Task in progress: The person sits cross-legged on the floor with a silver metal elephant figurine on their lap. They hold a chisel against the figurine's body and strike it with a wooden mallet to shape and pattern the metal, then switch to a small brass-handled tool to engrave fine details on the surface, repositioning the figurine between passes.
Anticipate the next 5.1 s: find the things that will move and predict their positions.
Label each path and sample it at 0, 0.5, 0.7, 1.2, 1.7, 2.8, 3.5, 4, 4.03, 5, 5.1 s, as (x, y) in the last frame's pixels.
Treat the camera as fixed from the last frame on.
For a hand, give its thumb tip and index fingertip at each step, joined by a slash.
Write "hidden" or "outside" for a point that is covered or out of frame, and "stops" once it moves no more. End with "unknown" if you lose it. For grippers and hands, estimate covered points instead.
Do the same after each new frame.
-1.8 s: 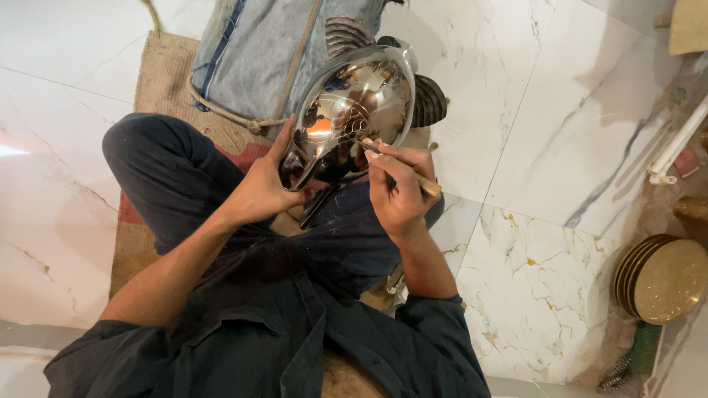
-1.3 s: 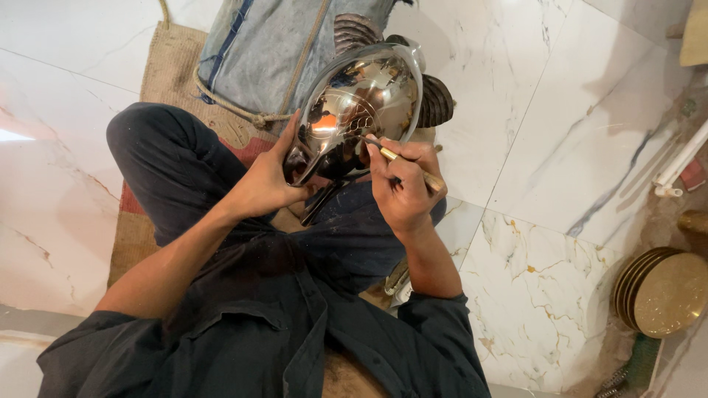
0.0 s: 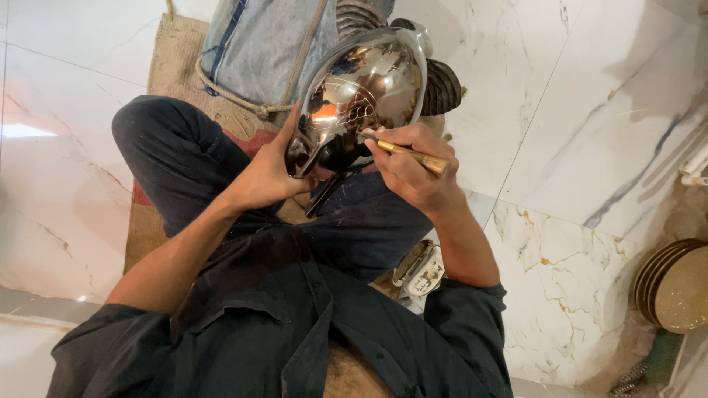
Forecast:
brass-handled engraving tool: (403, 153) (401, 165) (401, 172) (399, 176) (397, 175) (405, 159) (407, 173) (413, 167) stops
right hand: (367, 143)/(393, 161) (368, 166)/(394, 175) (371, 169)/(384, 173) (370, 168)/(387, 175) (370, 165)/(392, 176) (369, 149)/(403, 173) (373, 166)/(386, 163) (378, 167)/(398, 176) (381, 163)/(401, 172) (377, 149)/(404, 174) (377, 152)/(401, 174)

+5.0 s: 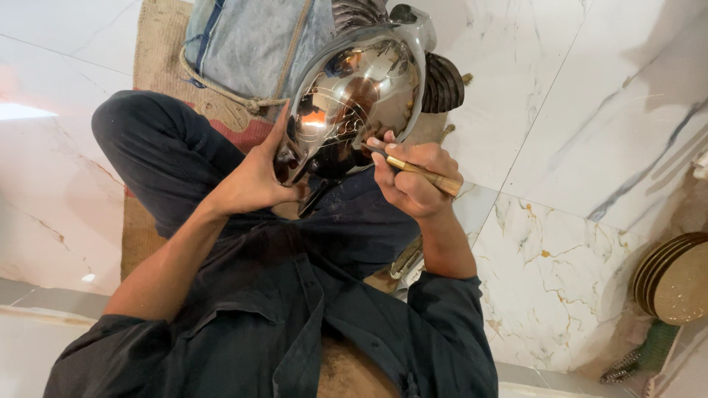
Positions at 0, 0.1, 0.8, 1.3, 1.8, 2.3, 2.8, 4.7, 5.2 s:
silver metal elephant figurine: (357, 96) (358, 96) (362, 102) (374, 99) (366, 127) (350, 142) (364, 157) (345, 150) (345, 150)
brass-handled engraving tool: (412, 168) (410, 172) (426, 168) (424, 197) (375, 205) (358, 213) (382, 216) hidden hidden
left hand: (303, 191)/(288, 97) (303, 192)/(288, 99) (311, 192)/(290, 97) (327, 191)/(297, 100) (332, 215)/(295, 136) (311, 224)/(290, 146) (313, 231)/(295, 158) unknown
right hand: (373, 154)/(402, 181) (372, 157)/(399, 181) (416, 165)/(434, 177) (412, 180)/(413, 171) (345, 202)/(346, 189) (326, 206)/(332, 193) (345, 221)/(349, 216) unknown

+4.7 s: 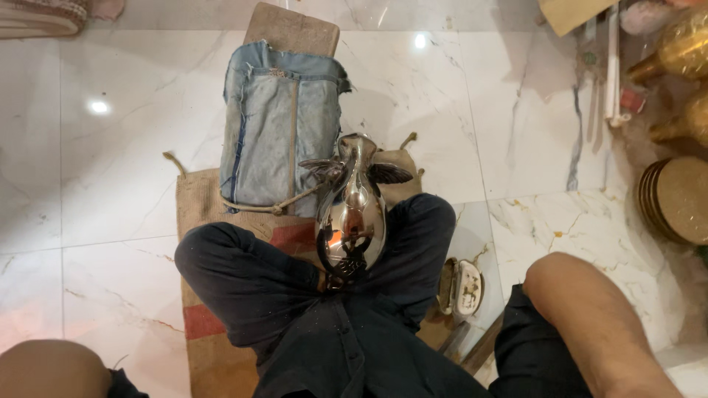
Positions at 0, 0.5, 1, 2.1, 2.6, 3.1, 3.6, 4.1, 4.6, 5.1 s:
silver metal elephant figurine: (352, 216) (352, 216) (352, 216) (350, 217) (351, 216) (350, 215) (352, 209) (362, 178) (365, 170) (365, 167)
brass-handled engraving tool: hidden hidden hidden (415, 235) (492, 237) (435, 228) (426, 235) (443, 225) (427, 224) (401, 225)

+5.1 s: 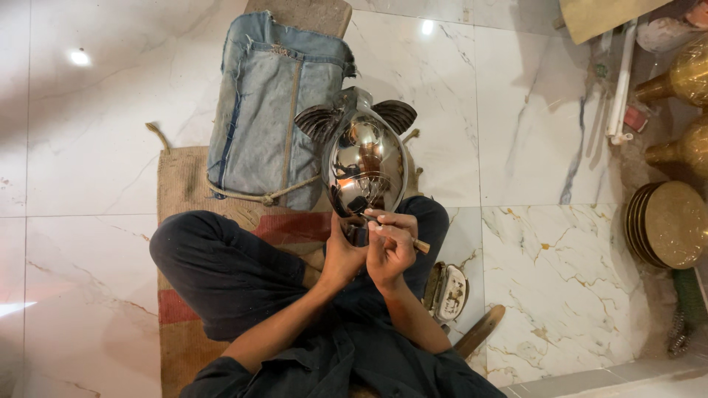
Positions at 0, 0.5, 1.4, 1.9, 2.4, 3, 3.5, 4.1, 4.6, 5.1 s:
silver metal elephant figurine: (365, 163) (365, 165) (382, 144) (392, 140) (394, 141) (396, 141) stops
brass-handled engraving tool: (400, 233) (404, 240) (402, 208) (428, 201) (431, 199) (434, 200) (428, 204) (424, 208) (413, 211) (408, 207)
left hand: (381, 238)/(348, 201) (380, 242)/(349, 204) (398, 234)/(352, 184) (411, 229)/(361, 184) (414, 228)/(363, 184) (416, 229)/(363, 186) (415, 228)/(365, 186) (418, 230)/(367, 186) (415, 226)/(368, 185) (414, 221)/(369, 183)
right hand: (371, 225)/(380, 226) (378, 228)/(386, 231) (387, 190)/(390, 197) (409, 182)/(414, 196) (413, 178)/(417, 202) (415, 179)/(419, 210) (410, 183)/(415, 216) (406, 189)/(412, 218) (395, 193)/(403, 222) (389, 194)/(398, 218)

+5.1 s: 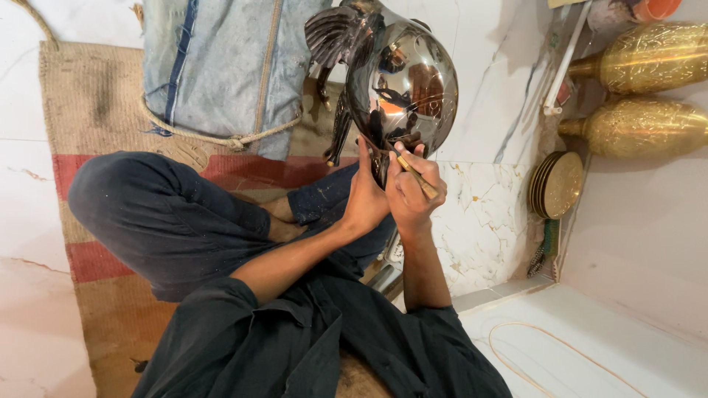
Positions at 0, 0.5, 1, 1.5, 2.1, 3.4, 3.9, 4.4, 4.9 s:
silver metal elephant figurine: (399, 85) (397, 88) (398, 89) (397, 88) (398, 88) (372, 98) (375, 95) (377, 91) (380, 89)
brass-handled engraving tool: (414, 172) (448, 160) (446, 164) (436, 169) (428, 172) (336, 229) (386, 216) (418, 167) (418, 168)
left hand: (403, 181)/(358, 133) (407, 187)/(354, 134) (408, 188)/(355, 135) (405, 188)/(354, 136) (404, 186)/(356, 136) (349, 171)/(356, 145) (370, 185)/(341, 140) (389, 188)/(340, 138) (391, 189)/(342, 141)
right hand: (395, 155)/(403, 184) (431, 136)/(434, 166) (431, 139)/(428, 174) (421, 142)/(421, 179) (409, 148)/(412, 180) (311, 221)/(318, 225) (355, 197)/(366, 209) (396, 144)/(402, 160) (402, 144)/(398, 178)

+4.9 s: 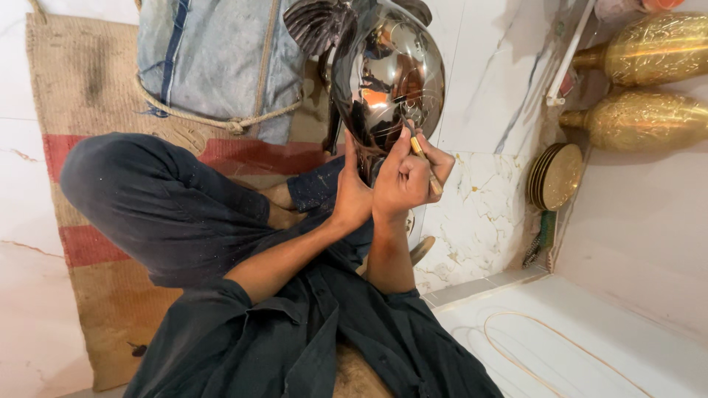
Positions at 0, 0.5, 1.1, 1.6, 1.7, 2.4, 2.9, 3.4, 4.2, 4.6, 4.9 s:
silver metal elephant figurine: (385, 75) (386, 73) (385, 73) (384, 81) (379, 85) (352, 115) (365, 138) (339, 125) (325, 134) (328, 131) (336, 145)
brass-handled engraving tool: (423, 157) (416, 162) (406, 160) (448, 163) (446, 168) (375, 168) (366, 195) (349, 190) (337, 188) (344, 178) (366, 211)
left hand: (393, 179)/(344, 128) (392, 178)/(346, 128) (391, 175)/(346, 127) (392, 184)/(337, 126) (385, 188)/(335, 127) (325, 203)/(307, 143) (320, 225)/(308, 154) (302, 219)/(290, 153) (275, 222)/(252, 170) (270, 207)/(267, 169) (318, 245)/(312, 220)
right hand: (407, 132)/(402, 166) (397, 135)/(398, 169) (383, 137)/(389, 171) (438, 158)/(445, 173) (443, 165)/(451, 177) (374, 153)/(349, 152) (365, 190)/(353, 164) (343, 186)/(319, 171) (317, 190)/(307, 193) (320, 185)/(316, 186) (345, 218)/(357, 196)

